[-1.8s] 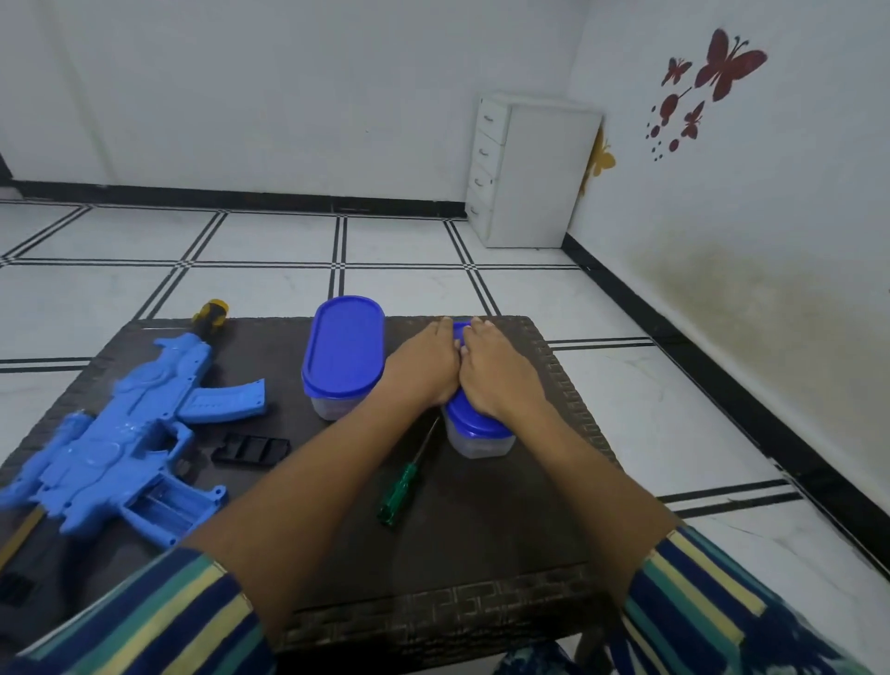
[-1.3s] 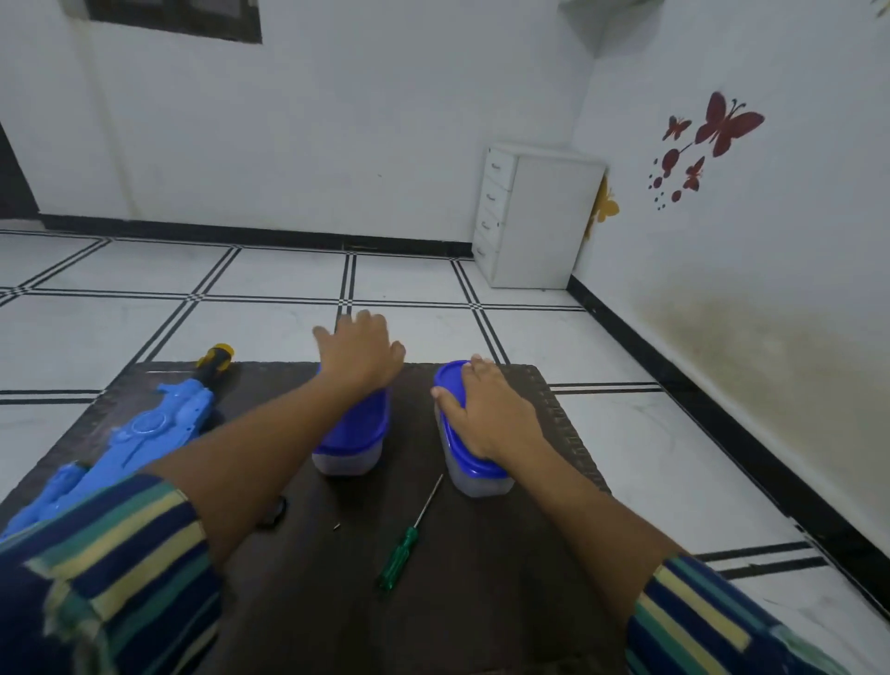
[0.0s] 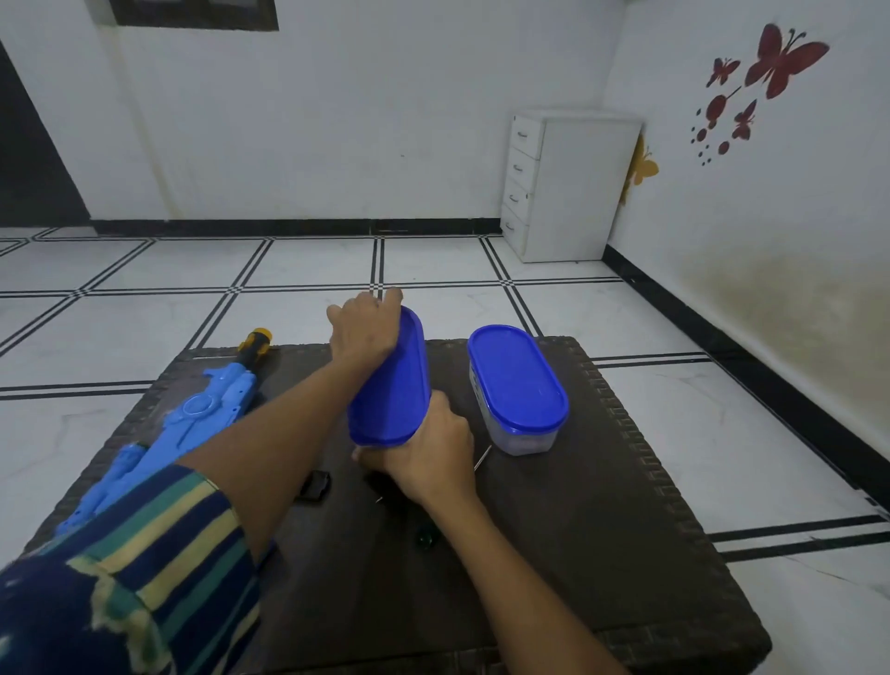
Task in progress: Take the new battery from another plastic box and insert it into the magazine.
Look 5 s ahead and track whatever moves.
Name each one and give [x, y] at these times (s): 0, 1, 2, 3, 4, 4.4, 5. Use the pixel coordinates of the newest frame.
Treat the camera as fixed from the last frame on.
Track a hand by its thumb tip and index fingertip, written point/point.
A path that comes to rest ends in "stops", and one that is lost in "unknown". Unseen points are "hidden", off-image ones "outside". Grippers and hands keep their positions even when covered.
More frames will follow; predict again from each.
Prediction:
blue oval lid: [391, 379] [503, 366] [499, 380] stops
red battery: hidden hidden hidden hidden [290, 439] [194, 516] [195, 548]
left hand: [384, 291]/[385, 318] [401, 406]/[393, 426] [294, 452]/[310, 454] [248, 466]/[262, 463] [261, 492]/[256, 443] [158, 511]/[173, 498] [172, 508]/[194, 473]
right hand: [352, 449]/[408, 404] [486, 390]/[487, 345] [367, 408]/[367, 399] [371, 425]/[373, 419] [304, 419]/[300, 416] [226, 517]/[237, 509] [200, 550]/[207, 542]

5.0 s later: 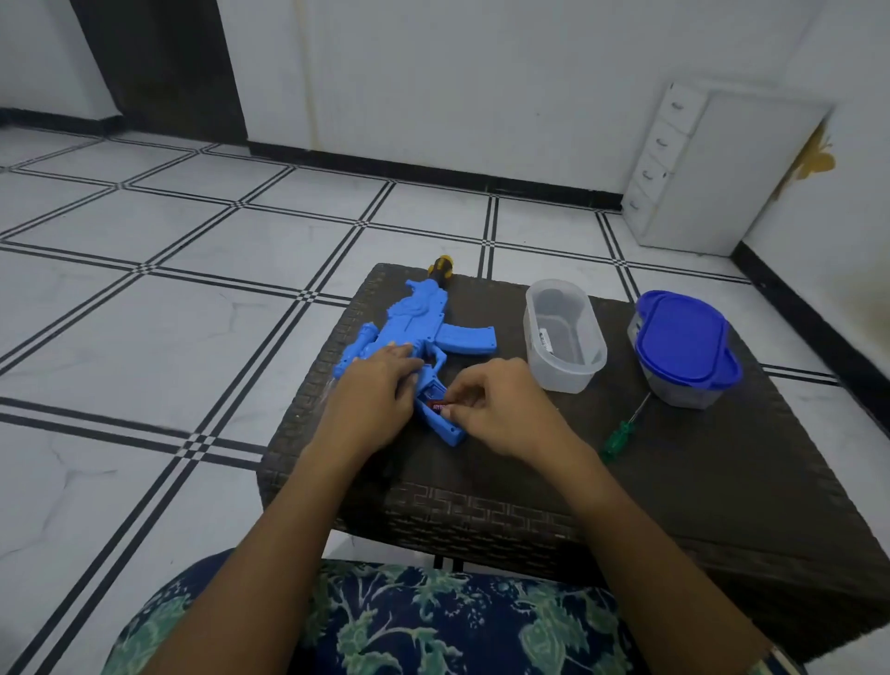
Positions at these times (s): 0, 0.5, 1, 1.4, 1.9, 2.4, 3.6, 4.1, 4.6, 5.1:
white battery: [545, 340] [545, 340] [545, 340] [545, 340] [545, 340] [544, 340] [455, 403] [440, 402] stops
right hand: [443, 406]/[445, 402] [427, 401]/[437, 413] [447, 415]/[449, 398] [444, 414]/[449, 396] [434, 396]/[449, 388] [562, 344]/[544, 331] [446, 400]/[451, 397] [447, 409]/[461, 386] [589, 322]/[591, 317] [565, 335]/[576, 333]

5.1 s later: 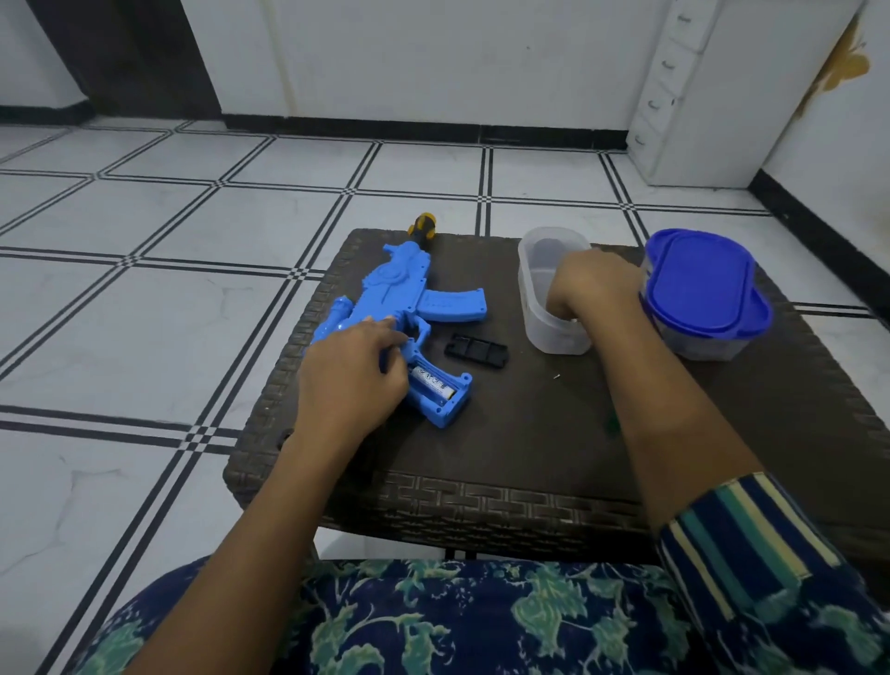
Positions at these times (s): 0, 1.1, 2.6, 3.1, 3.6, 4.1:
blue oval lid: [699, 281] [699, 281] [699, 281] [699, 281] [699, 281] [673, 251]
white battery: hidden [416, 369] [417, 389] [423, 388] [433, 388] [433, 388]
left hand: [393, 348]/[404, 334] [398, 351]/[407, 331] [388, 349]/[409, 330] [395, 349]/[405, 330] [438, 334]/[439, 327] [570, 305]/[564, 293]
right hand: [565, 291]/[578, 287] [421, 374]/[412, 364] [409, 409]/[401, 375] [405, 400]/[413, 388] [596, 311]/[632, 251] [737, 281]/[753, 262]

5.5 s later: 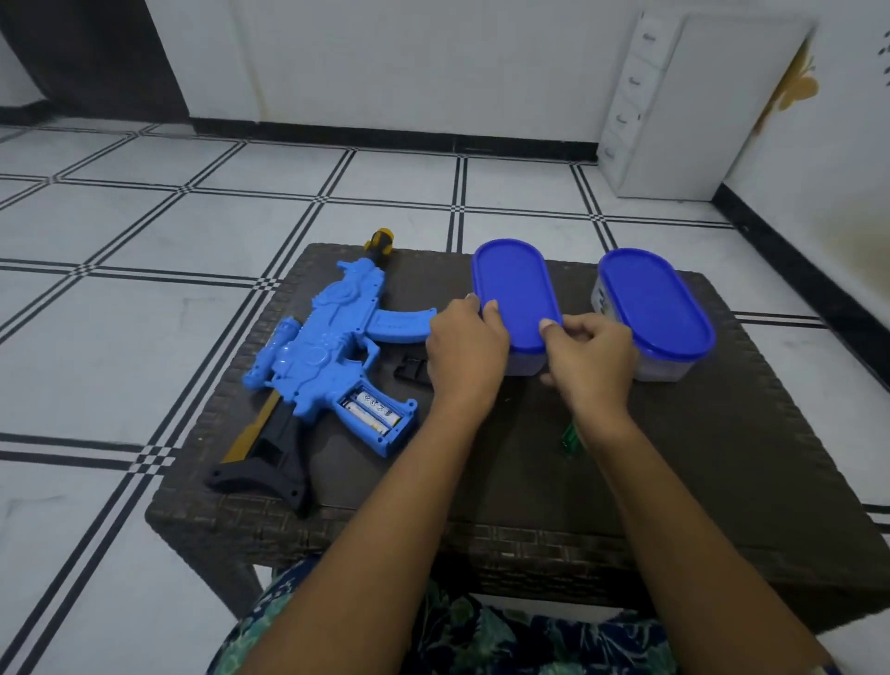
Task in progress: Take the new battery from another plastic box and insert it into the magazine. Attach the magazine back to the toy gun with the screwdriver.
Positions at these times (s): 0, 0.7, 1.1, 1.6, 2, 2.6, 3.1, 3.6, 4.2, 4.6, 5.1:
blue oval lid: [515, 292] [512, 301] [515, 308] [510, 311] [519, 305] [513, 298] stops
black battery cover: [413, 369] [413, 369] [413, 369] [413, 369] [413, 369] [413, 369] [413, 369] [421, 376] [410, 393] [372, 383] [397, 426]
left hand: [486, 297]/[483, 326] [557, 269]/[530, 249] [562, 267]/[531, 252] [548, 268]/[520, 259] [526, 205]/[521, 222] [356, 401]/[352, 377] [354, 382]/[357, 380] [352, 380]/[363, 378] [412, 404]/[420, 375] [381, 391]/[382, 396] [334, 381]/[344, 422]
right hand: [546, 315]/[550, 319] [548, 321]/[546, 320] [550, 319]/[547, 323] [551, 321]/[555, 320] [549, 313]/[549, 334] [501, 391]/[517, 386] [506, 397]/[511, 380] [435, 386]/[440, 372] [417, 365]/[420, 375] [374, 430]/[388, 384] [398, 446]/[395, 411]

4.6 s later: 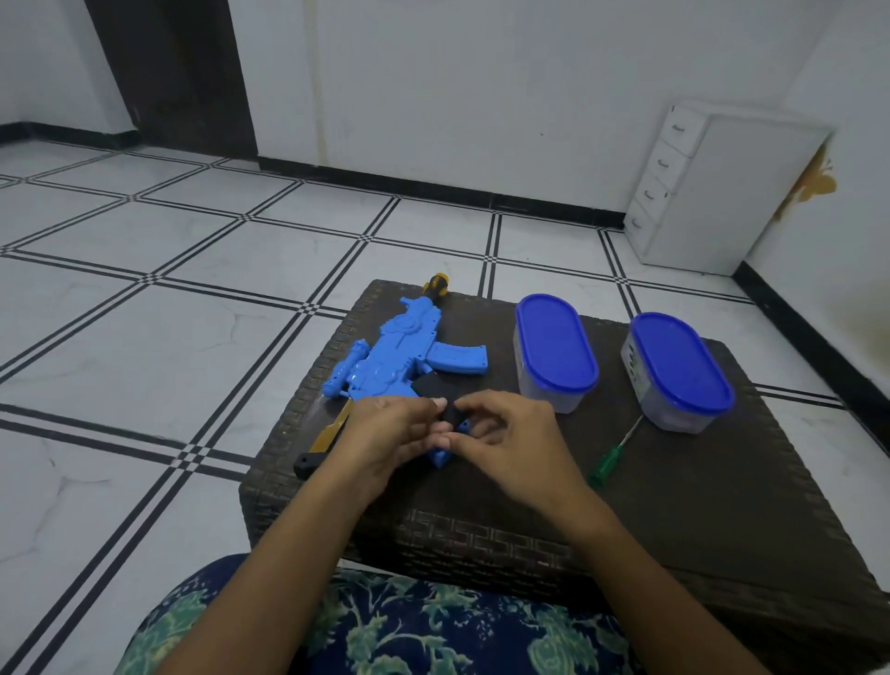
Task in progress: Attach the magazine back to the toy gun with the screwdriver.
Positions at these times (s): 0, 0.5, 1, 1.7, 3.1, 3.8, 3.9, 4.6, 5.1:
black battery cover: [439, 398] [459, 436] [429, 429] [434, 423] [441, 432] [433, 430] [433, 430] [435, 430] [443, 430]
green-handled screwdriver: [609, 463] [609, 463] [609, 463] [609, 463] [609, 463] [609, 463] [609, 463] [609, 463] [562, 449]
left hand: [447, 405]/[446, 410] [407, 393]/[411, 428] [438, 421]/[426, 382] [464, 447]/[426, 384] [444, 423]/[425, 384] stops
right hand: [441, 436]/[453, 400] [458, 453]/[455, 424] [441, 439]/[434, 424] [466, 435]/[454, 402] [543, 424]/[552, 437] [454, 429]/[452, 437] [453, 429]/[453, 436] [480, 442]/[446, 429] [575, 467]/[555, 443]

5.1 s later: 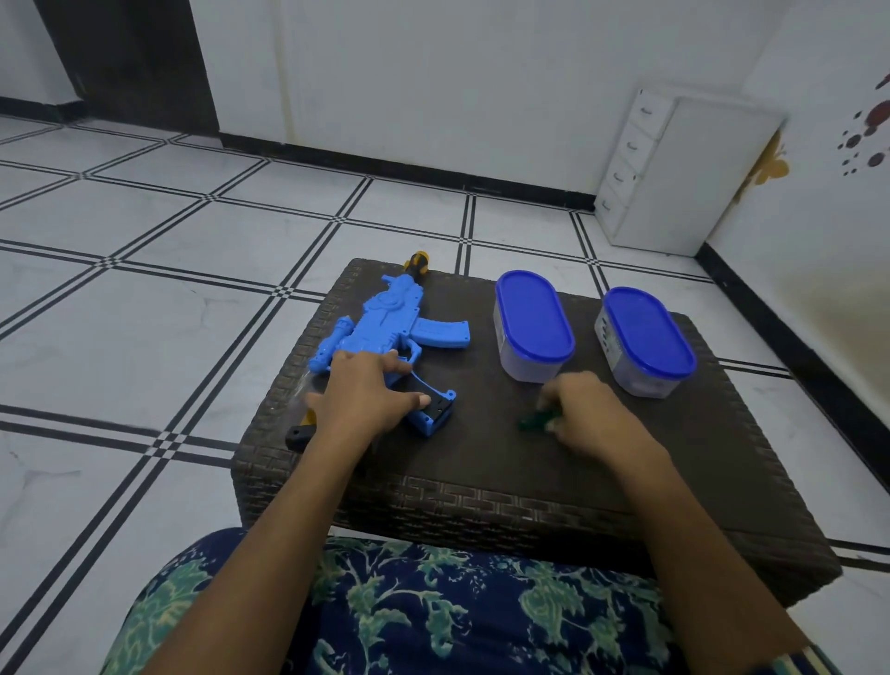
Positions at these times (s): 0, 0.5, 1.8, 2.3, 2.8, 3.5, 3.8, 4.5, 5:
green-handled screwdriver: [542, 416] [488, 326] [480, 339] [466, 346] [460, 346] [487, 349] [484, 350] [490, 343] [527, 366]
right hand: [554, 432]/[535, 411] [483, 347]/[502, 293] [471, 338]/[469, 308] [476, 331]/[469, 291] [467, 339]/[461, 295] [473, 333]/[482, 330] [467, 339]/[460, 298] [467, 347]/[469, 300] [456, 360]/[487, 336]

